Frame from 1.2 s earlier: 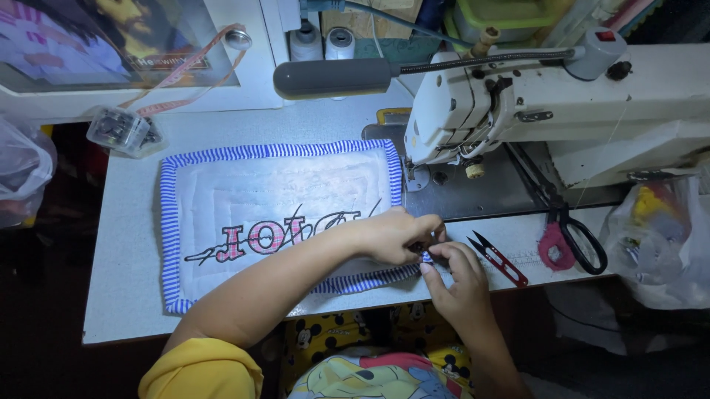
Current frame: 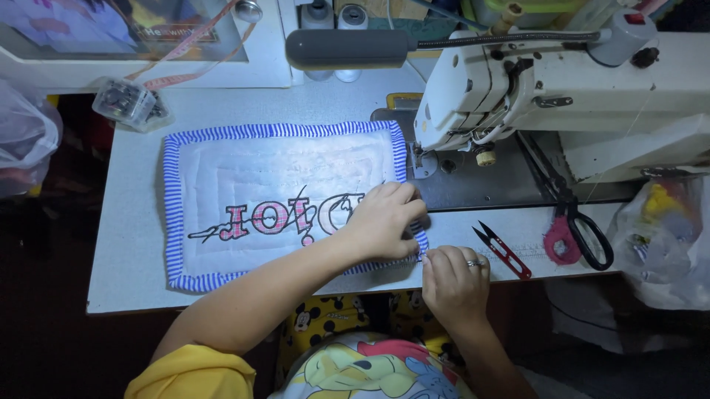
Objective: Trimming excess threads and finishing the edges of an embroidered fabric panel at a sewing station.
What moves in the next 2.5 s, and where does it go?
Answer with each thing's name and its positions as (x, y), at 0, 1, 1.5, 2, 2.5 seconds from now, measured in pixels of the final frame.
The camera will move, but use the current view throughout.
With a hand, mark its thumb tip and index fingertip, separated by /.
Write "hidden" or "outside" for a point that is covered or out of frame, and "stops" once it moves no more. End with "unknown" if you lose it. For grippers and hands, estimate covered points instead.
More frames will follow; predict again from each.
white embroidered fabric panel with blue striped trim: (291, 205) (283, 195) (293, 160) (301, 150) (304, 147)
left hand: (419, 246)/(420, 217) (407, 218)/(404, 171) (409, 181)/(408, 140) (416, 179)/(416, 130) (416, 177)/(417, 135)
right hand: (428, 255)/(429, 258) (421, 262)/(412, 236) (418, 226)/(417, 196) (421, 216)/(419, 189) (421, 216)/(419, 186)

